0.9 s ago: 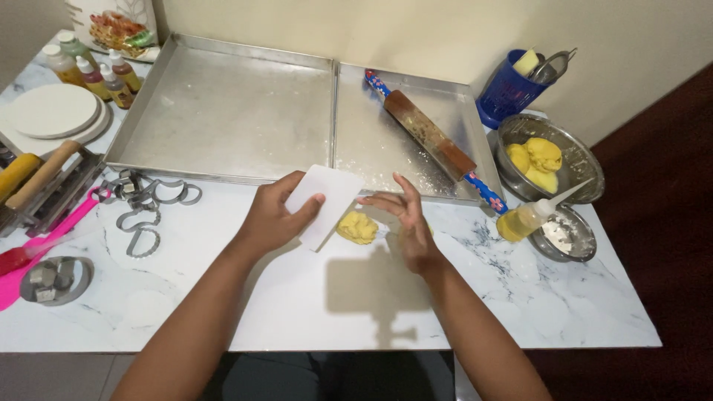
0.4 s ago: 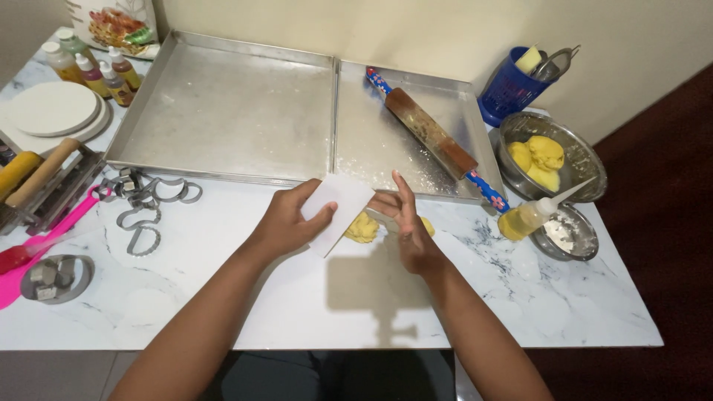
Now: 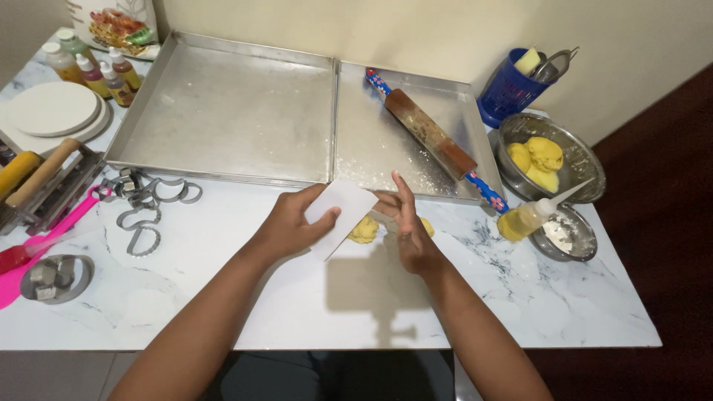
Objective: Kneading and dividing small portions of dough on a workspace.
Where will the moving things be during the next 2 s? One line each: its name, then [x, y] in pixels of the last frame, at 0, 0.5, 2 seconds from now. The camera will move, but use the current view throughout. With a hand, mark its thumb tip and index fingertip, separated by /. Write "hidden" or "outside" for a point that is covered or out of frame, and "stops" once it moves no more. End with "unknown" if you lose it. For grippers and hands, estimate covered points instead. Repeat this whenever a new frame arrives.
right hand: [410, 232]/[397, 173] [414, 227]/[400, 172] [454, 204]/[424, 163]

